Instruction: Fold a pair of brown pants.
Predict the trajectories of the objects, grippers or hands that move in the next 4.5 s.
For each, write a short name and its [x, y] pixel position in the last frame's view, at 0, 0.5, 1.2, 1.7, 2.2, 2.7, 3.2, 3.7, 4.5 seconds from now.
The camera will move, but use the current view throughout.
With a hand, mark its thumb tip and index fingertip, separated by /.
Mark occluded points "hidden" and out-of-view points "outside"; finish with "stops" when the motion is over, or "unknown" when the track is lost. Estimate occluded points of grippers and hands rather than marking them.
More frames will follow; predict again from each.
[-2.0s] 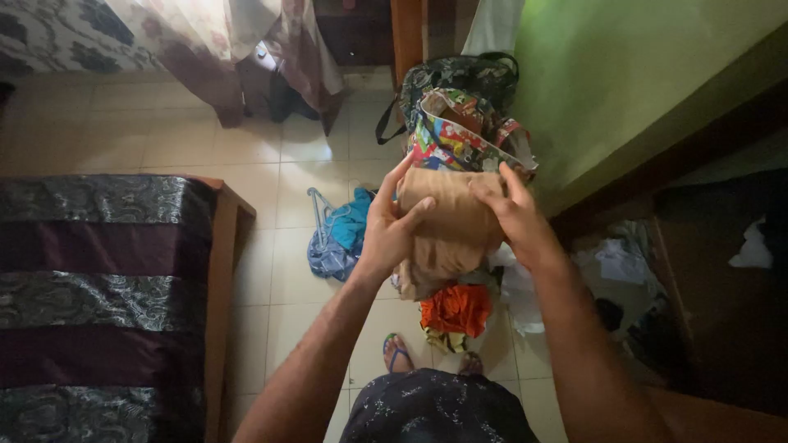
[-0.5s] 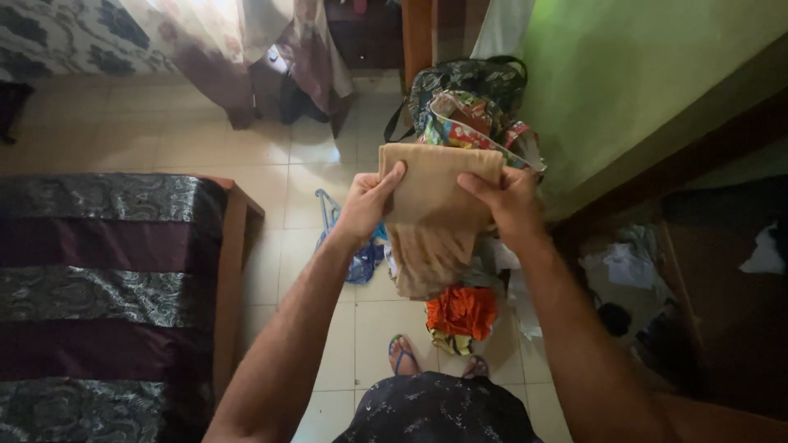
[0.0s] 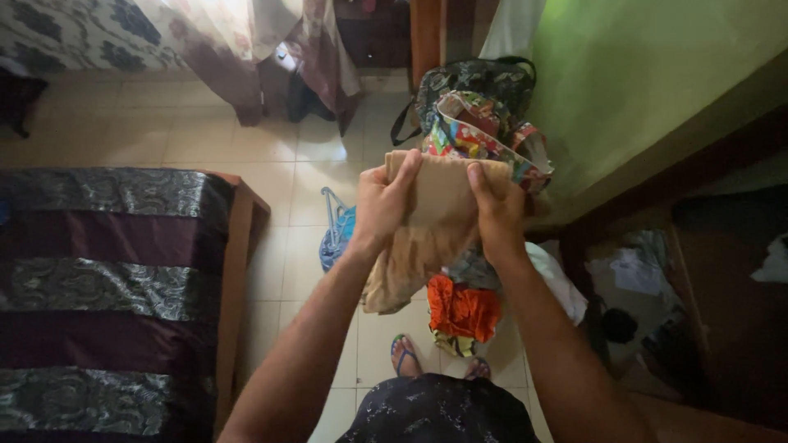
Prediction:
brown pants: [433, 221] [441, 213] [431, 216] [441, 237] [449, 231] [456, 215] [443, 219] [452, 204] [453, 209]
left hand: [414, 155]/[425, 177] [399, 146]/[405, 188] [387, 156]/[401, 182] [435, 193]/[427, 181] [457, 195]/[453, 172] [429, 172]/[438, 183] [436, 204]/[439, 169] [432, 188]/[440, 158] [423, 182]/[432, 145]
right hand: [476, 169]/[466, 175] [496, 141]/[487, 169] [465, 155]/[461, 159] [487, 159]/[472, 177] [491, 147]/[493, 178] [508, 154]/[502, 154] [482, 184]/[485, 152] [478, 211]/[462, 192] [527, 184]/[476, 175]

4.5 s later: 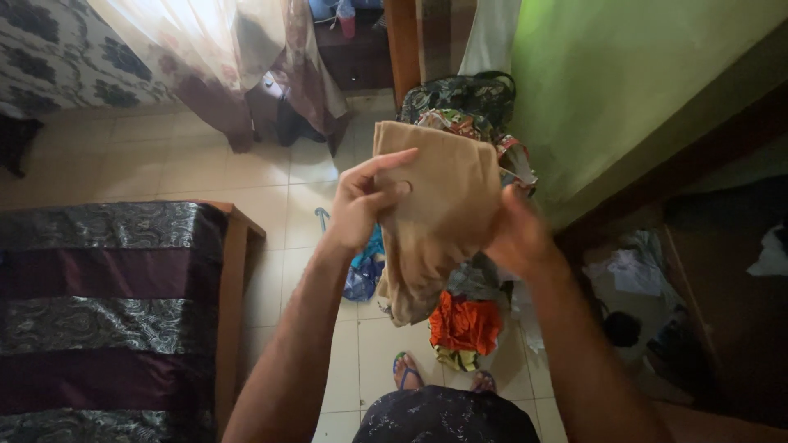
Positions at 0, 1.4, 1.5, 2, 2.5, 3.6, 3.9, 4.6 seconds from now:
brown pants: [438, 215] [430, 211] [432, 215] [441, 193] [486, 172] [528, 149] [524, 151] [546, 144]
left hand: [407, 191]/[413, 154] [399, 132]/[403, 119] [411, 138]/[421, 124] [364, 186]/[361, 185] [442, 156]/[438, 154] [450, 216]/[447, 231] [460, 217]/[456, 217] [453, 263]/[450, 249]
right hand: [508, 186]/[460, 180] [435, 180]/[442, 115] [434, 188]/[423, 157] [449, 155]/[448, 148] [504, 124]/[501, 103] [581, 70]/[586, 51] [554, 85]/[540, 54] [579, 86]/[564, 67]

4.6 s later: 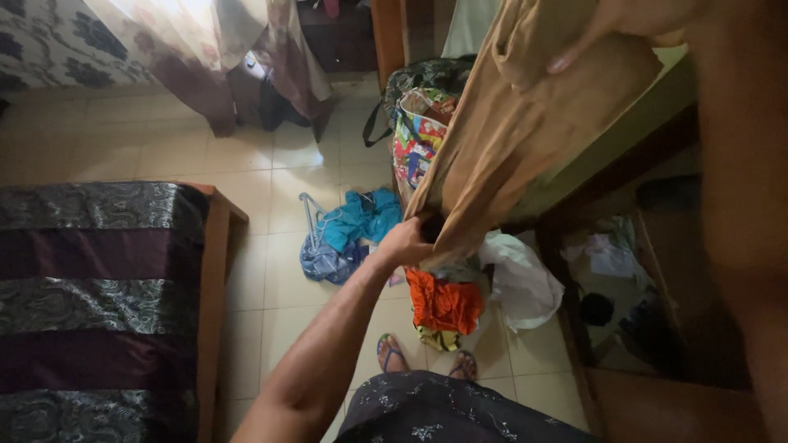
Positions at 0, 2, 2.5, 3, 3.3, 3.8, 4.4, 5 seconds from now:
brown pants: [527, 126] [611, 161] [627, 163] [612, 176] [610, 167] [630, 151] [631, 181] [636, 162]
left hand: [436, 246]/[433, 232] [469, 248]/[466, 247] [495, 239]/[499, 266] [494, 230]/[488, 249] [527, 232]/[519, 231] [555, 203]/[530, 209] [576, 190]/[567, 187] [565, 174]/[560, 176]
right hand: [559, 65]/[546, 47] [704, 94]/[707, 43] [698, 95]/[687, 70] [709, 97]/[695, 68] [681, 97]/[656, 72] [685, 93]/[684, 54] [675, 124]/[656, 120] [669, 127]/[654, 122]

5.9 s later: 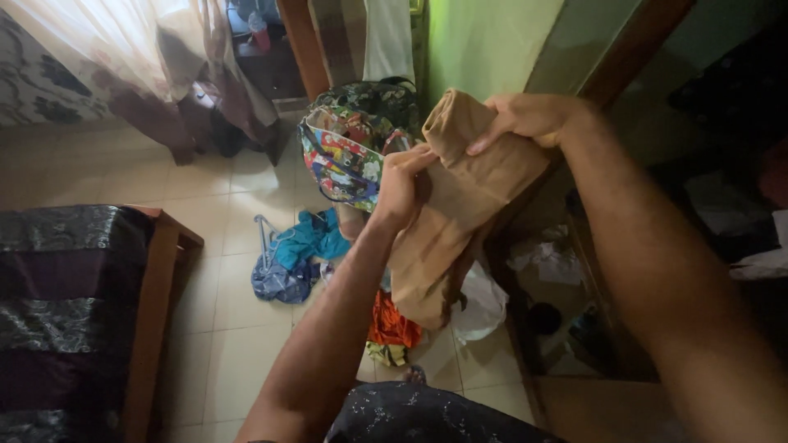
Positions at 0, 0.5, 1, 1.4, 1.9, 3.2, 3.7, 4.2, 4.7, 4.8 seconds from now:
brown pants: [458, 199] [446, 200] [435, 205] [431, 193] [427, 187] [421, 199] [418, 201] [405, 220] [378, 231] [381, 224]
left hand: [432, 153]/[443, 160] [439, 153]/[434, 164] [417, 143]/[431, 160] [403, 129]/[417, 133] [405, 115]/[419, 117] [401, 118]/[422, 131] [412, 179]/[405, 187] [388, 190]/[391, 198] [382, 196]/[377, 203] [376, 191]/[367, 195]
right hand: [471, 150]/[460, 152] [472, 134]/[462, 145] [451, 165]/[443, 144] [515, 111]/[502, 123] [486, 169]/[486, 164] [453, 165]/[453, 130] [478, 131]/[453, 132] [459, 172]/[447, 170] [430, 192]/[411, 199] [426, 197]/[423, 222]

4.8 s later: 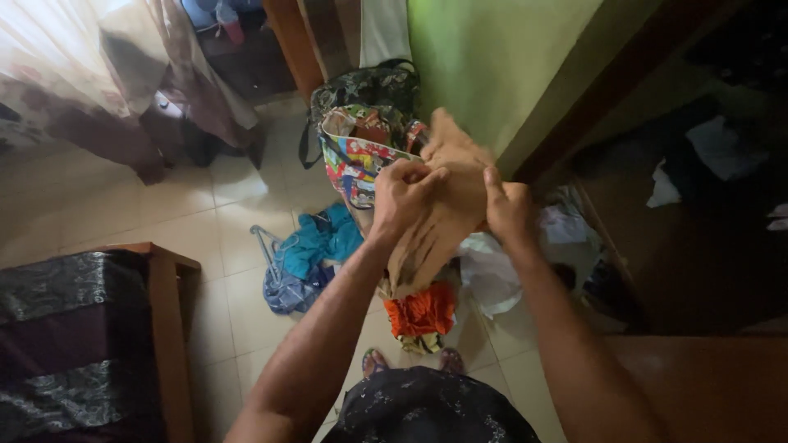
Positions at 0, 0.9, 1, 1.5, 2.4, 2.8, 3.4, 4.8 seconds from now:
brown pants: [446, 207] [430, 202] [428, 204] [424, 183] [333, 157] [394, 198] [389, 202] [516, 224]
left hand: [443, 175]/[430, 180] [402, 158]/[406, 174] [410, 147]/[414, 163] [413, 97]/[415, 128] [157, 52]/[169, 53] [164, 111]/[175, 131] [163, 160]/[175, 171] [424, 235]/[426, 231]
right hand: [486, 171]/[482, 197] [485, 132]/[471, 133] [478, 135]/[466, 132] [487, 136]/[500, 139] [458, 194]/[459, 200] [487, 145]/[485, 155] [461, 180]/[477, 174] [510, 185]/[506, 170]

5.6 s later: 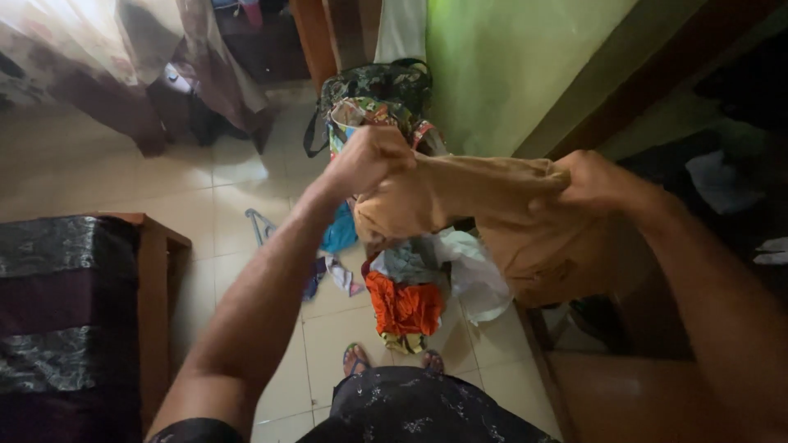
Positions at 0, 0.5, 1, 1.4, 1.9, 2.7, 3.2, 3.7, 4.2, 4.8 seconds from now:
brown pants: [495, 209] [465, 205] [466, 227] [490, 250] [542, 250] [506, 229] [474, 233] [490, 196] [488, 185] [464, 172]
left hand: [404, 160]/[407, 154] [386, 155]/[384, 149] [396, 192]/[383, 198] [450, 238]/[447, 235] [457, 195]/[454, 191] [488, 188]/[487, 188] [450, 180]/[434, 166] [485, 214]/[455, 157] [457, 149]/[476, 127] [438, 134]/[432, 124]
right hand: [532, 210]/[536, 193] [512, 212]/[526, 188] [495, 214]/[480, 184] [514, 225]/[508, 207] [557, 226]/[565, 207] [528, 276]/[526, 234] [520, 193]/[499, 191] [519, 140]/[490, 146] [530, 145]/[558, 116] [504, 116]/[500, 92]

